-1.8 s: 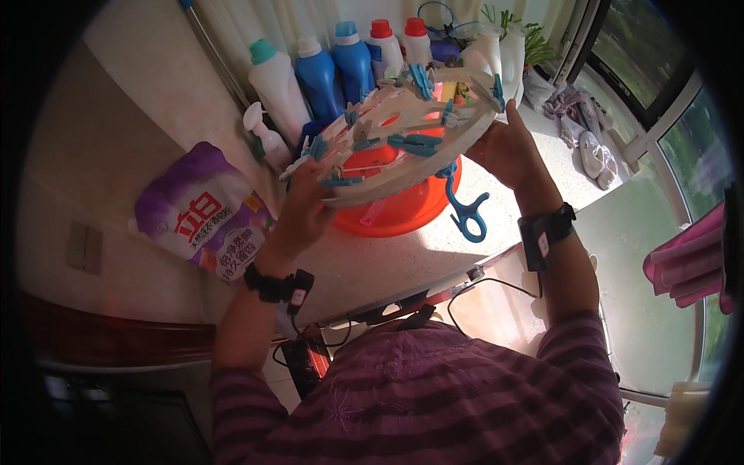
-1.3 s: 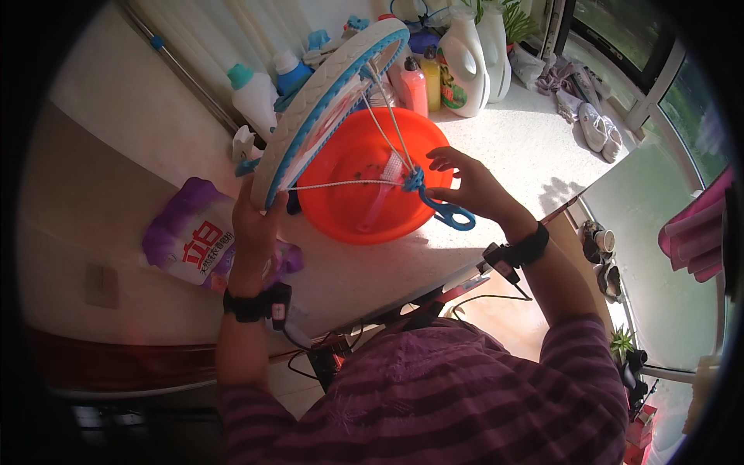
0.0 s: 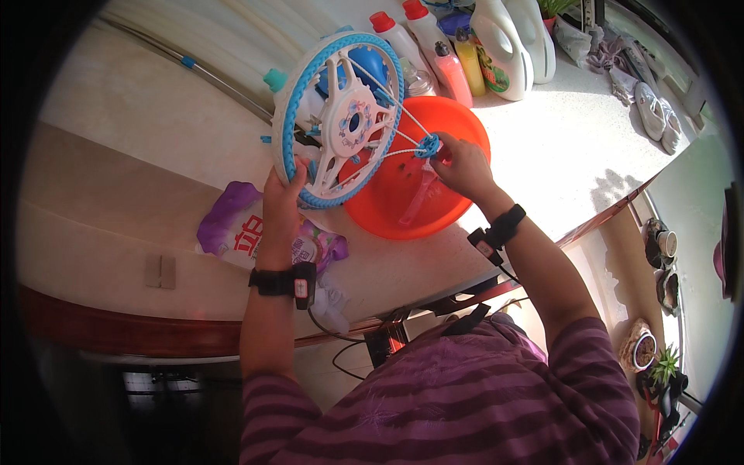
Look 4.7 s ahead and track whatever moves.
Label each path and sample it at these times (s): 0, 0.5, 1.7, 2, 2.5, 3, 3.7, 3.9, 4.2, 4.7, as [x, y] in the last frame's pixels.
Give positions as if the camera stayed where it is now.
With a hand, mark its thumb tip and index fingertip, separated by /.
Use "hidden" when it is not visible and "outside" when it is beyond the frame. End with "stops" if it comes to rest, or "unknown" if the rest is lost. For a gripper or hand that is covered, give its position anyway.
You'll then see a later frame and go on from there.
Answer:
round blue and white clip hanger: [349, 121] [351, 122] [341, 128] [336, 126] [329, 126] [321, 126] [356, 134] [358, 138] [349, 138] [356, 129]
pink scrub brush: [420, 193] [420, 193] [420, 193] [420, 193] [420, 193] [420, 193] [420, 193] [420, 193] [429, 158] [440, 148]
left hand: [299, 163]/[304, 160] [295, 162]/[300, 158] [289, 179]/[291, 186] [286, 180]/[289, 182] [283, 183]/[286, 192] [273, 183]/[276, 192] [295, 197]/[292, 199] [300, 201]/[295, 196] [289, 190]/[289, 199] [289, 158]/[287, 169]
right hand: [435, 160]/[433, 139] [435, 164]/[433, 146] [443, 142]/[434, 135] [446, 164]/[437, 148] [470, 153]/[465, 135] [446, 187]/[443, 180] [443, 190]/[427, 188] [442, 190]/[430, 188] [441, 194]/[446, 185] [449, 155]/[446, 141]

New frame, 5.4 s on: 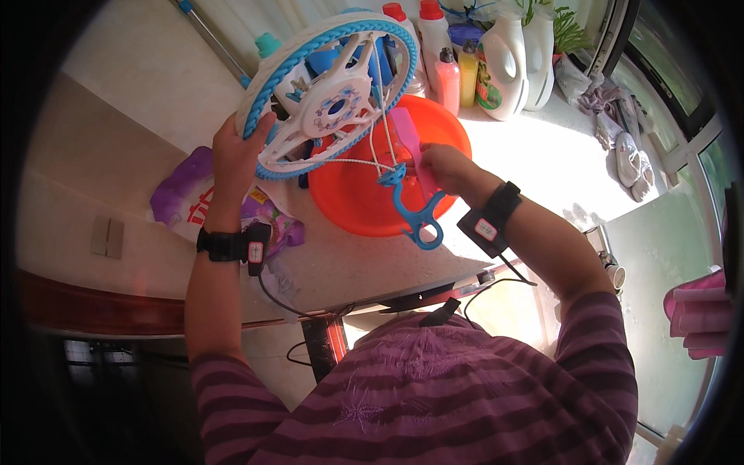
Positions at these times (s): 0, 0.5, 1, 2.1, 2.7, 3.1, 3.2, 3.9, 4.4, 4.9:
round blue and white clip hanger: [335, 105] [338, 98] [348, 103] [350, 106] stops
pink scrub brush: [415, 151] [393, 120] [384, 80] [368, 102] [364, 106] [354, 120] [363, 108] [344, 127] [367, 120] [367, 120]
left hand: [271, 114]/[263, 124] [283, 100]/[273, 112] [301, 98]/[291, 104] [307, 100]/[293, 104] [305, 100]/[291, 103] [303, 100]/[289, 104] [300, 99]/[287, 103] [303, 102]/[289, 108] [302, 101]/[289, 111] [296, 102]/[285, 115]
right hand: [416, 158]/[403, 150] [405, 138]/[406, 135] [396, 104]/[396, 100] [387, 114]/[386, 115] [386, 119]/[383, 119] [373, 128]/[371, 128] [382, 118]/[382, 118] [368, 130]/[366, 133] [385, 126]/[385, 125] [385, 127]/[377, 123]

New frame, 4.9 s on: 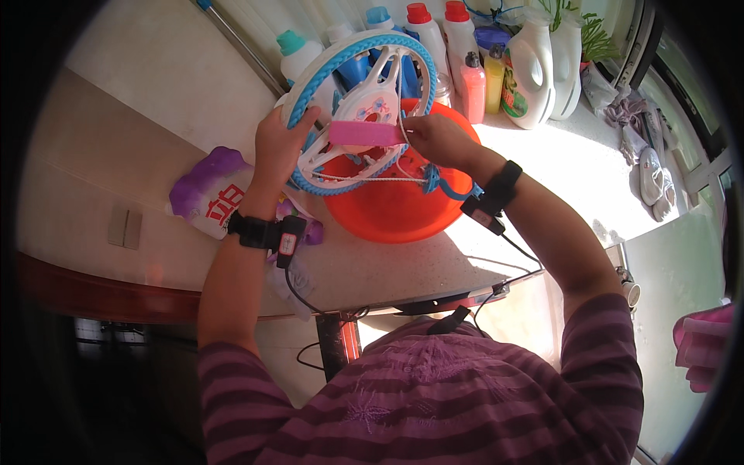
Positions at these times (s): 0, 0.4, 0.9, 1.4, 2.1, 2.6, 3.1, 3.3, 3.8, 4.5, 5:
round blue and white clip hanger: [370, 115] [365, 116] [380, 128] [377, 127] [371, 124] [374, 127] [374, 129] [372, 128] [373, 129] [365, 126] [367, 125]
pink scrub brush: [388, 135] [413, 133] [409, 181] [413, 146] [384, 159] [377, 170] [393, 155] [392, 160] [405, 162] [415, 160] [405, 162]
left hand: [318, 105]/[307, 117] [315, 103]/[304, 116] [340, 110]/[324, 110] [341, 104]/[324, 107] [333, 110]/[320, 112] [327, 116]/[316, 117] [334, 114]/[321, 117] [332, 116]/[319, 120] [333, 114]/[320, 118] [338, 92]/[319, 93] [311, 162]/[295, 147]
right hand: [408, 133]/[401, 127] [431, 136]/[429, 136] [433, 162]/[428, 161] [446, 143]/[427, 135] [408, 164]/[396, 160] [394, 169]/[387, 175] [428, 167]/[419, 151] [422, 165]/[415, 155] [430, 167]/[424, 156] [431, 173]/[433, 155] [428, 173]/[415, 152]

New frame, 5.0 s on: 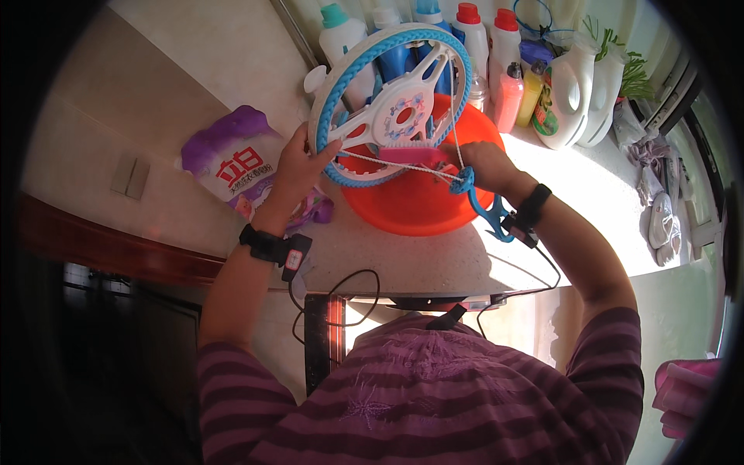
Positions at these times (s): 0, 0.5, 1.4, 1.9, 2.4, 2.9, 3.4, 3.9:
round blue and white clip hanger: [401, 112] [397, 113] [405, 129] [403, 123] [403, 122] stops
pink scrub brush: [430, 156] [426, 149] [395, 130] [391, 135] [405, 149] [409, 156] [408, 173] [423, 174]
left hand: [337, 138]/[323, 120] [335, 92]/[322, 94] [339, 89]/[327, 96] [335, 92]/[324, 98] [338, 93]/[323, 103] [338, 95]/[323, 104] [339, 97]/[323, 106] [339, 150]/[301, 130]
right hand: [451, 172]/[441, 148] [445, 161]/[443, 149] [428, 138]/[413, 124] [424, 144]/[413, 137] [429, 160]/[427, 155] [438, 169]/[427, 164] [434, 177]/[425, 173] [445, 179]/[440, 171]

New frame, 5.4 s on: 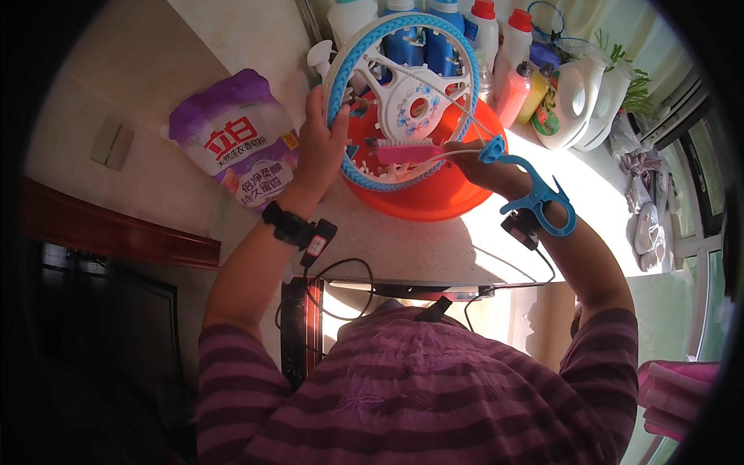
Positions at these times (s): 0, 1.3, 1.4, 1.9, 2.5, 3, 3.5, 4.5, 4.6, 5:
pink scrub brush: [429, 152] [420, 159] [419, 159] [431, 149] [424, 170] [440, 132] [437, 141] [442, 144] [425, 145] [438, 154]
left hand: [346, 106]/[330, 89] [344, 110]/[319, 85] [343, 131]/[323, 111] [342, 110]/[328, 95] [339, 119]/[323, 101] [339, 109]/[326, 94] [338, 94]/[324, 74] [335, 85]/[319, 63] stops
right hand: [452, 158]/[446, 149] [439, 162]/[432, 159] [439, 163]/[432, 159] [456, 157]/[446, 151] [436, 167]/[437, 175] [465, 145]/[454, 136] [466, 150]/[460, 142] [466, 149]/[466, 144] [452, 151]/[447, 145] [466, 152]/[464, 149]

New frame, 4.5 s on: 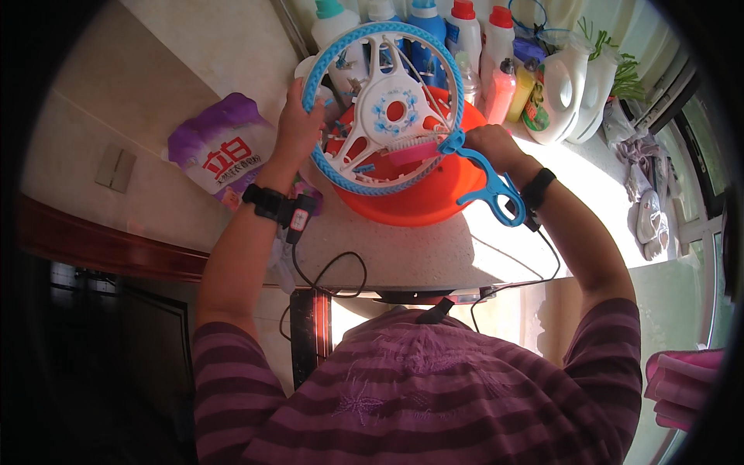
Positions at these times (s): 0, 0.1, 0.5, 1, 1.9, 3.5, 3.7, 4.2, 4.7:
pink scrub brush: [431, 149] [415, 151] [428, 159] [448, 149] [410, 158] [439, 143] [441, 145] [442, 150] [449, 156]
left hand: [321, 100]/[305, 80] [322, 101]/[305, 81] [320, 103]/[305, 85] [319, 94]/[295, 75] [316, 145]/[292, 112] [325, 93]/[312, 64] [325, 85]/[315, 57] stops
right hand: [455, 152]/[455, 147] [441, 155]/[437, 149] [456, 155]/[454, 152] [463, 158]/[472, 151] [429, 150]/[426, 143] [474, 139]/[480, 139] [473, 141]/[481, 142] [467, 145]/[471, 143] [474, 154]/[477, 152]

